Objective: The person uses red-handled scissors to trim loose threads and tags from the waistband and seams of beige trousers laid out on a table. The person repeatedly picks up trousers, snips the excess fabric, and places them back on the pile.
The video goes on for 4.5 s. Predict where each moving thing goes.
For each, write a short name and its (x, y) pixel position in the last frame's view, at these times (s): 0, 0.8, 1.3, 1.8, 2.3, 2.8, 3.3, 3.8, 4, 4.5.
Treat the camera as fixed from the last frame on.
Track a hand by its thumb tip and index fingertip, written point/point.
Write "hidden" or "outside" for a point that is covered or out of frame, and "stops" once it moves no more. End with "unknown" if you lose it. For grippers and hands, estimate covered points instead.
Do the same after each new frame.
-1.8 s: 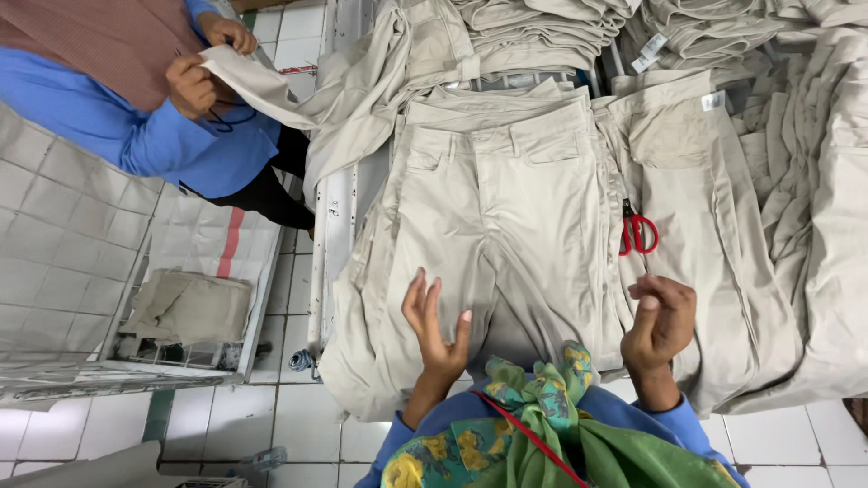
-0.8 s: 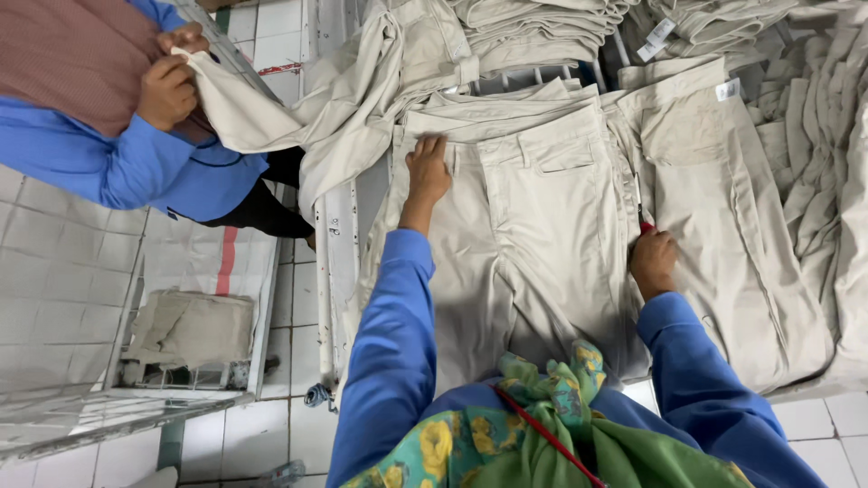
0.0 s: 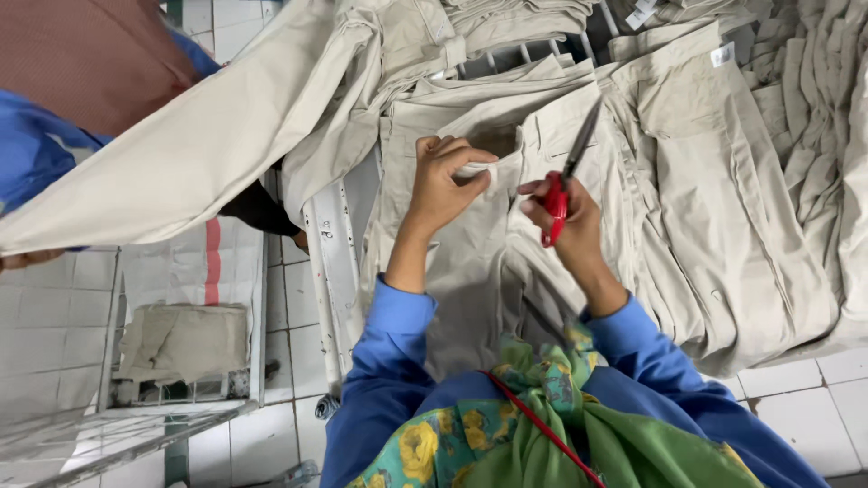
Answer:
red-handled scissors: (564, 179) (554, 130) (546, 131) (588, 156) (529, 191) (516, 231) (548, 201) (576, 227) (570, 233) (509, 276)
beige trousers: (513, 244) (510, 240) (520, 234) (517, 240) (497, 257) (510, 270) (505, 275) (529, 283) (525, 290) (487, 282)
left hand: (489, 177)/(496, 163) (451, 144)/(458, 124) (523, 142)/(527, 135) (458, 253)/(466, 236) (480, 227)/(458, 214) (486, 226)/(490, 214) (514, 239)/(517, 226) (521, 269)/(515, 233) (524, 271)/(522, 236) (439, 275)/(449, 282)
right hand: (518, 205)/(539, 192) (534, 155)/(542, 150) (532, 157)/(545, 149) (562, 185)/(580, 171) (509, 219)/(519, 207) (506, 248)/(519, 234) (523, 238)/(532, 222) (560, 253)/(597, 210) (560, 248)/(597, 214) (509, 300)/(497, 290)

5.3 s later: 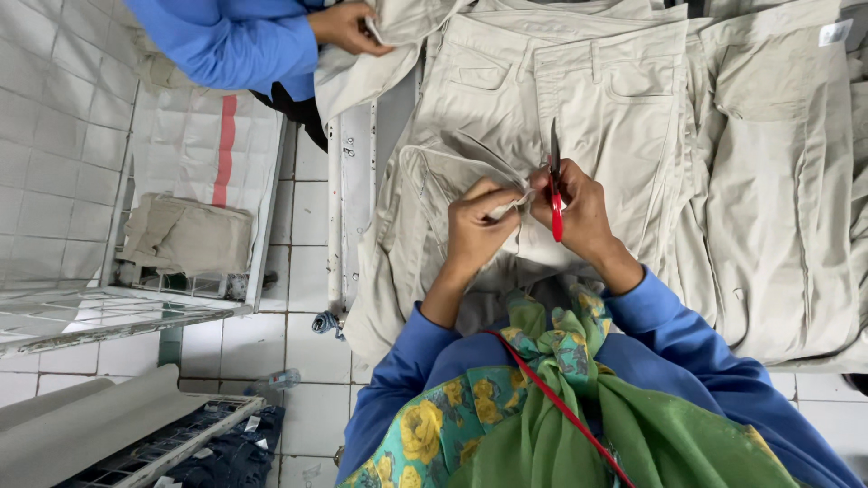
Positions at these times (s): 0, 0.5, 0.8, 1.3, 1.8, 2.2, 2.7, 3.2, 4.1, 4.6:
red-handled scissors: (555, 183) (596, 192) (582, 189) (522, 219) (520, 207) (570, 163) (587, 192) (567, 188) (591, 189) (598, 173)
beige trousers: (518, 247) (538, 247) (533, 249) (491, 254) (506, 257) (525, 261) (535, 260) (524, 267) (527, 269) (529, 273)
left hand: (522, 203)/(527, 194) (519, 206)/(530, 166) (513, 216)/(520, 182) (473, 206)/(444, 193) (490, 203)/(476, 193) (521, 220)/(530, 196) (517, 224)/(527, 190) (527, 234)/(534, 194) (511, 193)/(513, 182) (521, 186)/(537, 174)
right hand: (536, 198)/(542, 185) (602, 197)/(613, 173) (586, 187)/(609, 177) (506, 240)/(503, 223) (502, 215)/(515, 201) (529, 204)/(536, 187) (593, 197)/(616, 178) (530, 238)/(540, 183) (550, 238)/(552, 199) (545, 202)/(566, 191)

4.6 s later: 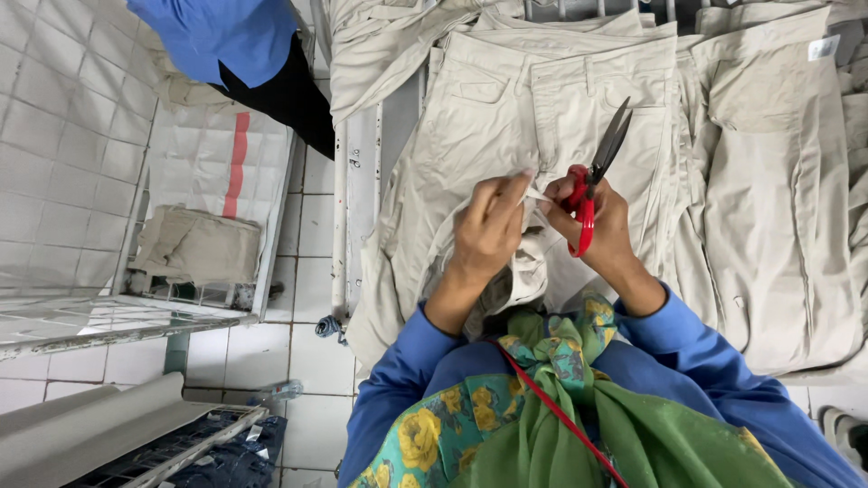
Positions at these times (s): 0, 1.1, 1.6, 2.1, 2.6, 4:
red-handled scissors: (593, 178) (604, 199) (608, 167) (643, 129) (627, 203) (666, 169)
beige trousers: (526, 274) (539, 268) (521, 247) (553, 251) (536, 249) (561, 253)
left hand: (517, 188)/(532, 176) (532, 217)/(541, 197) (555, 253)/(562, 205) (561, 217)/(553, 135) (511, 58)/(497, 61) (501, 96)/(520, 73)
right hand: (542, 206)/(563, 195) (586, 208)/(640, 186) (571, 202)/(587, 184) (588, 166)/(603, 152) (582, 223)/(609, 197) (632, 200)/(646, 188)

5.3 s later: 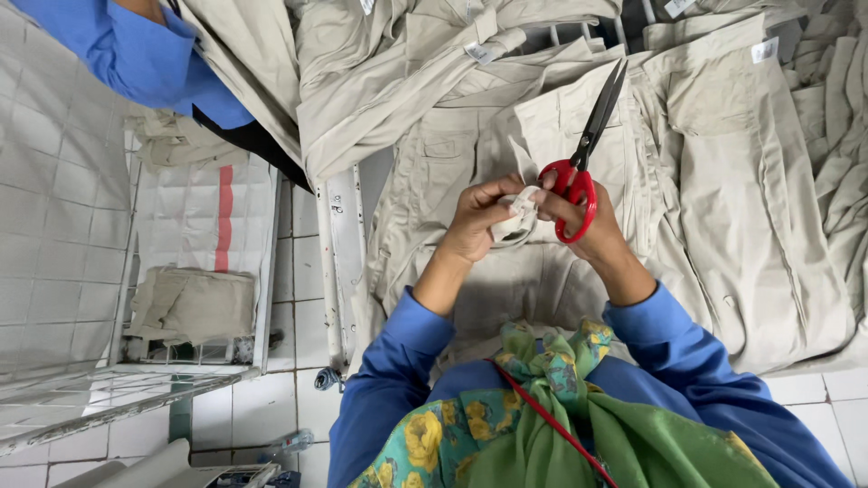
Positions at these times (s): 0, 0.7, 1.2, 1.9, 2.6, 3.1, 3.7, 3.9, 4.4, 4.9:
red-handled scissors: (580, 157) (583, 188) (603, 159) (577, 144) (610, 165) (607, 188) (545, 182) (531, 181) (570, 183) (598, 189)
beige trousers: (522, 197) (504, 198) (511, 169) (557, 130) (538, 180) (524, 191) (503, 216) (504, 212) (532, 213) (530, 235)
left hand: (519, 210)/(527, 195) (520, 212)/(527, 190) (391, 137)/(394, 122) (551, 136)/(560, 120) (538, 173)/(542, 144) (545, 215)/(555, 186) (471, 200)/(459, 197) (483, 192)/(483, 180) (501, 195)/(509, 183) (526, 218)/(529, 181)
right hand: (532, 193)/(542, 182) (560, 214)/(611, 179) (580, 176)/(602, 175) (552, 154)/(565, 150) (584, 196)/(629, 162) (581, 205)/(635, 188) (524, 201)/(531, 191) (507, 201)/(515, 187) (540, 196)/(551, 186) (569, 223)/(596, 177)

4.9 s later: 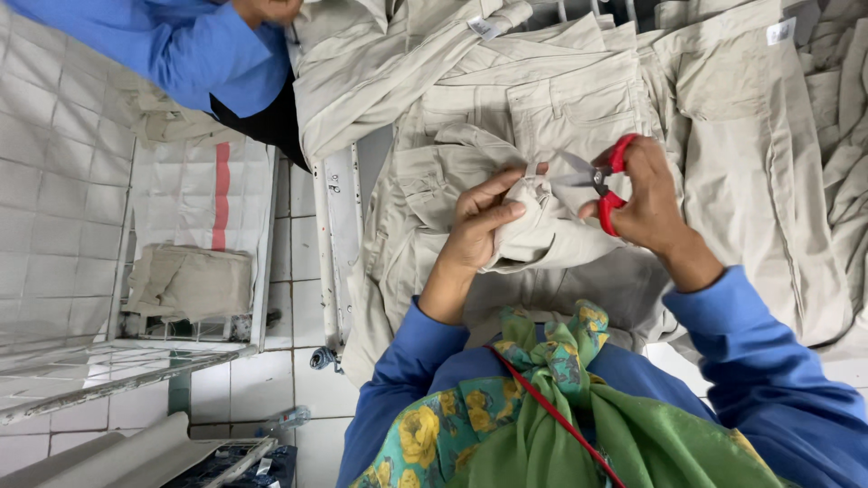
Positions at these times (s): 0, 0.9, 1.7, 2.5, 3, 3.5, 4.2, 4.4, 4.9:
red-handled scissors: (602, 178) (555, 222) (594, 242) (586, 192) (592, 205) (587, 193) (530, 225) (517, 230) (532, 189)
beige trousers: (529, 224) (518, 247) (522, 245) (509, 274) (515, 270) (518, 269) (488, 274) (490, 280) (496, 285)
left hand: (527, 205)/(531, 167) (489, 241)/(514, 229) (496, 190)/(477, 191) (515, 218)/(526, 212) (506, 218)/(522, 183) (521, 242)/(525, 200) (461, 235)/(451, 213) (463, 232)/(461, 219) (487, 249)/(490, 238)
right hand: (571, 212)/(601, 165) (523, 249)/(539, 232) (546, 264)/(566, 251) (549, 213)/(558, 203) (570, 234)/(610, 180) (557, 209)/(621, 197) (486, 247)/(499, 238) (474, 246)/(489, 232) (495, 234)/(501, 220)

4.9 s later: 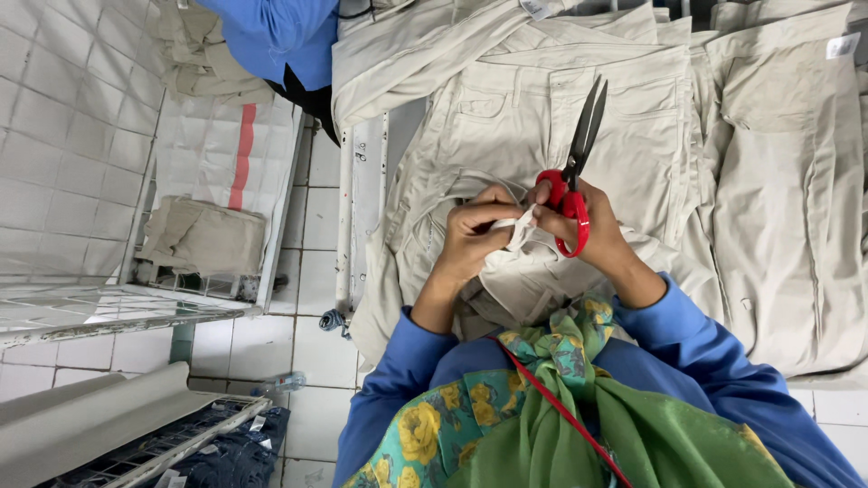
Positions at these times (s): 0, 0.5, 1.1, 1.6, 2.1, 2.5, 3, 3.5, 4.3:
red-handled scissors: (571, 172) (596, 193) (577, 192) (525, 260) (562, 214) (588, 166) (602, 198) (597, 197) (614, 200)
beige trousers: (522, 264) (541, 265) (526, 250) (508, 241) (522, 263) (527, 266) (533, 265) (528, 266) (522, 263)
left hand: (519, 226)/(524, 215) (523, 229)/(528, 192) (548, 266)/(547, 197) (477, 186)/(466, 168) (513, 203)/(486, 180) (538, 225)/(552, 206) (523, 220)/(534, 197) (514, 220)/(525, 192) (508, 205)/(531, 176)
right hand: (526, 214)/(535, 201) (615, 190)/(624, 171) (543, 220)/(564, 191) (507, 307)/(518, 277) (541, 217)/(550, 211) (549, 212)/(553, 194) (584, 225)/(629, 174) (576, 218)/(631, 178) (584, 219)/(649, 201)

